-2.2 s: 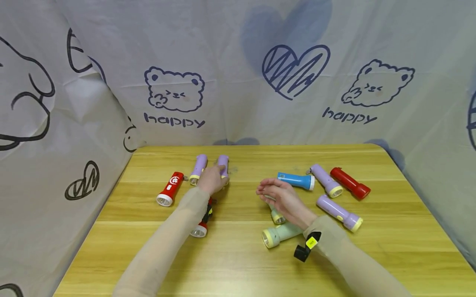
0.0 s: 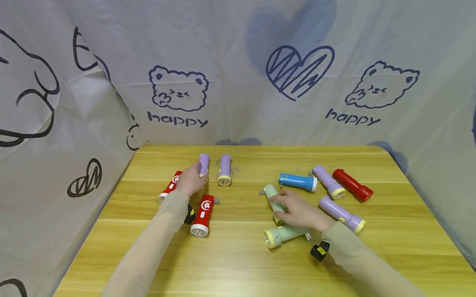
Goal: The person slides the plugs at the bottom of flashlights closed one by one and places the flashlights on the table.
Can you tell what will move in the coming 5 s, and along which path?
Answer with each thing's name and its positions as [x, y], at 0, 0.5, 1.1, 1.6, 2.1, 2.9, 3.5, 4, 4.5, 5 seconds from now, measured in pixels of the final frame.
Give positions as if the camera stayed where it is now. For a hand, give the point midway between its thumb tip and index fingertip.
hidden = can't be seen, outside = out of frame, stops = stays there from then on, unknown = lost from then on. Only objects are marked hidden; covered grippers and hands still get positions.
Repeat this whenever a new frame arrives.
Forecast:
mint green flashlight: [276, 203] [275, 203] [274, 202] [275, 186] [275, 182] [266, 185] [264, 181] [264, 183] [258, 185] [263, 189]
left hand: [203, 168] [201, 168] [204, 161] [217, 160] [235, 161] [251, 166] [252, 167] [252, 170] [251, 171] [255, 173]
right hand: [268, 203] [264, 208] [265, 207] [265, 191] [271, 176] [261, 186] [260, 182] [260, 184] [258, 186] [260, 188]

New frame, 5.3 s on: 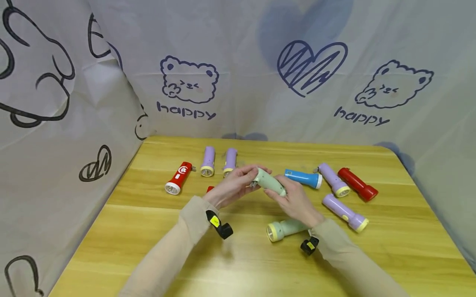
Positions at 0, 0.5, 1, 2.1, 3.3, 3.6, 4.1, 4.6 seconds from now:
mint green flashlight: [271, 182] [269, 186] [270, 185] [272, 184] [270, 184] [269, 188] [263, 189] [263, 187]
right hand: [264, 185] [263, 188] [264, 187] [266, 186] [264, 187] [263, 192] stops

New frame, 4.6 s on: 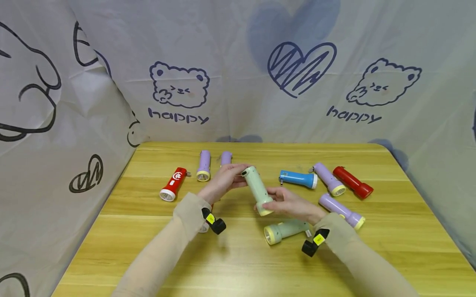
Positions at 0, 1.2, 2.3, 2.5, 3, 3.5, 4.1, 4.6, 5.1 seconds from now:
mint green flashlight: [258, 190] [259, 169] [253, 166] stops
left hand: [248, 166] [235, 169] [229, 187] [230, 188] [232, 187] [232, 187] [233, 186] [234, 185] [243, 180]
right hand: [256, 196] [253, 175] [248, 172] [248, 172] [249, 170] [251, 170] [250, 172] [252, 169] [264, 161]

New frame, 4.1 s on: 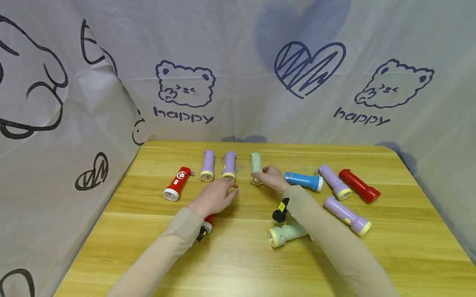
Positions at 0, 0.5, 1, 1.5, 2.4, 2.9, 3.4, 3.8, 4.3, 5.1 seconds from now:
blue flashlight with white rim: [303, 181] [303, 181] [303, 181] [303, 181] [302, 181] [303, 181] [302, 183] [302, 184] [298, 182] [290, 181]
left hand: [237, 187] [238, 185] [247, 181] [258, 178] [272, 186] [270, 187] [269, 187] [268, 186] [264, 181] [255, 168]
right hand: [255, 173] [256, 170] [269, 162] [287, 168] [295, 178] [295, 183] [295, 184] [295, 185] [292, 183] [282, 181]

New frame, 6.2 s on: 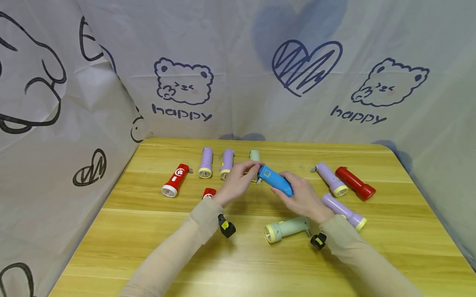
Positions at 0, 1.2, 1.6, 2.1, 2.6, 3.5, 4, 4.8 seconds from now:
left hand: [259, 164] [265, 168] [267, 169] [268, 170] [270, 171] [268, 169] stops
right hand: [271, 181] [271, 182] [270, 182] [272, 182] [274, 183] [271, 185] [270, 186] [271, 191]

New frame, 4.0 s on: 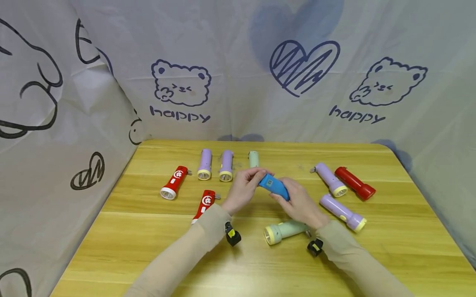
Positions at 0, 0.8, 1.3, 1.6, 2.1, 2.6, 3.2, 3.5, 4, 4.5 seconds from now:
left hand: [267, 171] [264, 171] [263, 173] [261, 174] [258, 174] stops
right hand: [269, 187] [270, 192] [269, 193] [268, 194] [266, 194] [269, 199] [269, 198] [270, 199] [274, 197] [278, 190]

